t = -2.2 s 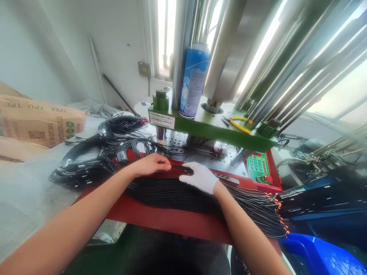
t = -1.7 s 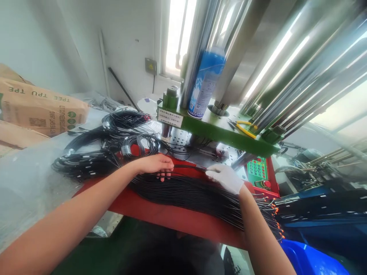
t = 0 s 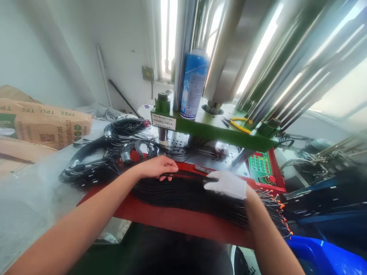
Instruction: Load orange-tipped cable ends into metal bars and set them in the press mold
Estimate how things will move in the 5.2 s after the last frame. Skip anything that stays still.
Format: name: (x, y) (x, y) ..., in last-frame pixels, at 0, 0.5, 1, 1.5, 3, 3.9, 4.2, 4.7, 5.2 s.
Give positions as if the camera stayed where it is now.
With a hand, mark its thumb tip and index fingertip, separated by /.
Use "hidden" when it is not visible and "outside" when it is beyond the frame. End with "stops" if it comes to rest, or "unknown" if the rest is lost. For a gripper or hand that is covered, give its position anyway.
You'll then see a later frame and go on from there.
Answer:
bunch of orange-tipped black cables: (185, 175) (216, 222) (239, 208) (236, 200) (211, 200) (192, 180) (197, 180) (205, 182) (207, 183)
metal bar with pins: (205, 170) (205, 170) (205, 170) (205, 170) (205, 170) (200, 165) (201, 163) (200, 165) (199, 166)
left hand: (180, 170)/(176, 175) (209, 249)/(210, 240) (236, 221)/(233, 236) (235, 220)/(240, 235) (218, 199)/(213, 208) (202, 178)/(195, 180) (207, 177)/(205, 182) (215, 181)/(211, 183) (216, 182)/(212, 185)
right hand: (207, 188)/(207, 186) (262, 176)/(262, 186) (269, 171)/(248, 167) (253, 183)/(231, 177) (224, 188)/(214, 173) (218, 182)/(216, 176) (221, 162)/(212, 172) (223, 164)/(216, 158) (224, 165)/(217, 158)

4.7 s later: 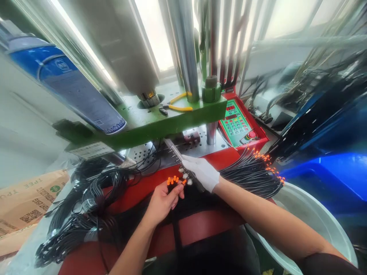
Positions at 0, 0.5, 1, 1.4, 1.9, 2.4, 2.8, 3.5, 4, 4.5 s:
bunch of orange-tipped black cables: (173, 192) (175, 193) (175, 193) (175, 194) (174, 192) (176, 196) (177, 196) stops
metal bar with pins: (183, 162) (185, 163) (183, 163) (182, 162) (180, 161) (178, 163) (175, 165) (179, 163) stops
left hand: (183, 185)/(182, 187) (185, 185)/(184, 189) (186, 186)/(183, 197) (180, 180)/(184, 187) (180, 182)/(178, 186) (179, 184)/(182, 191) (183, 183)/(181, 192) (179, 180)/(180, 186) stops
right hand: (183, 163)/(178, 157) (183, 163)/(177, 157) (183, 166)/(178, 158) (183, 165)/(177, 158) (182, 166)/(175, 160) (181, 168)/(175, 160) (180, 170)/(175, 161) (182, 166)/(176, 159) (182, 167)/(176, 160) (183, 170)/(177, 160)

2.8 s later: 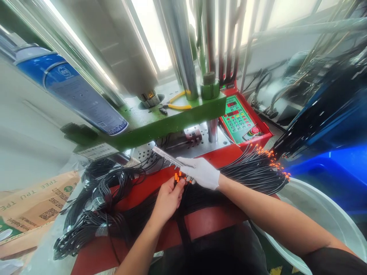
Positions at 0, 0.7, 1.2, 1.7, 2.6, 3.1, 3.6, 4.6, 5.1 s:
left hand: (185, 180)/(183, 189) (181, 178)/(182, 183) (181, 179)/(181, 183) (183, 179)/(181, 185) (175, 176)/(176, 180) (175, 176)/(178, 185) unknown
right hand: (182, 168)/(177, 159) (183, 164)/(178, 157) (183, 165)/(177, 158) (184, 167)/(178, 158) (182, 178)/(178, 171) (181, 180)/(175, 172) (180, 180)/(175, 172) (179, 180)/(180, 177) (181, 179)/(178, 170)

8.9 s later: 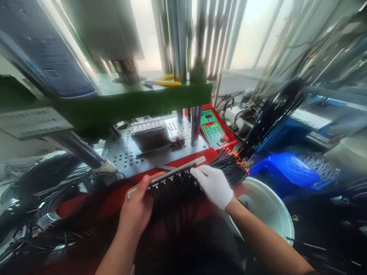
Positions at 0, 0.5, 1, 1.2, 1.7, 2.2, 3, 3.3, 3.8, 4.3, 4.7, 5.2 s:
metal bar with pins: (167, 175) (161, 172) (169, 172) (173, 174) (184, 181) (204, 168) (206, 162) (190, 173) (178, 208) (180, 213) (179, 211) (187, 191)
bunch of black cables with molded plugs: (173, 195) (171, 195) (174, 195) (176, 198) (174, 203) (191, 191) (193, 184) (190, 193) (181, 194) (181, 196) (183, 194) (186, 187)
left hand: (148, 177)/(160, 174) (144, 173)/(154, 171) (148, 170)/(160, 170) (152, 170)/(164, 171) (156, 168)/(169, 172) (189, 202)/(191, 206) (197, 202)/(196, 205) (193, 190)/(195, 200) (190, 183)/(194, 183) (190, 182)/(196, 182) (191, 184)/(195, 182) (192, 189)/(195, 195)

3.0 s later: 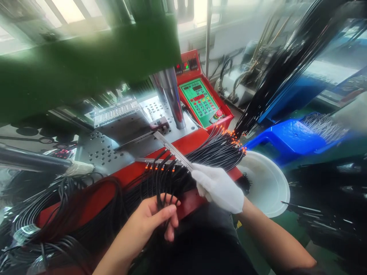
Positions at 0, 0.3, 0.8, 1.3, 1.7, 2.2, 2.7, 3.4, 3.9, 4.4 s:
metal bar with pins: (181, 158) (152, 182) (129, 244) (132, 251) (134, 244) (152, 205) (187, 165) (185, 165) (180, 165) (178, 167)
bunch of black cables with molded plugs: (167, 187) (162, 202) (149, 206) (148, 209) (151, 205) (157, 194) (170, 189) (167, 189) (161, 192) (162, 200)
left hand: (175, 206)/(177, 207) (171, 191)/(176, 200) (164, 185)/(174, 181) (163, 186)/(175, 179) (165, 186)/(175, 180) (169, 190)/(175, 194) (169, 199)/(178, 202) (167, 200)/(173, 207) (154, 208)/(159, 226) (166, 213)/(175, 224)
right hand: (195, 172)/(187, 175) (189, 200)/(182, 172) (192, 210)/(182, 181) (192, 209)/(181, 184) (193, 209)/(184, 180) (189, 204)/(188, 172) (204, 177)/(189, 182) (200, 175)/(187, 182) (197, 179)/(183, 174) (192, 179)/(180, 177)

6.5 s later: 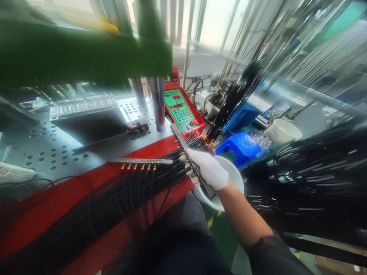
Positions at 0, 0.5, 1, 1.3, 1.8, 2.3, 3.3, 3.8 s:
metal bar with pins: (191, 158) (183, 161) (187, 170) (190, 176) (189, 178) (189, 178) (188, 181) (189, 169)
single black cable with molded plug: (169, 192) (185, 188) (161, 198) (184, 195) (187, 191) (187, 191) (185, 193) hidden
right hand: (187, 149)/(182, 160) (177, 165)/(178, 175) unknown

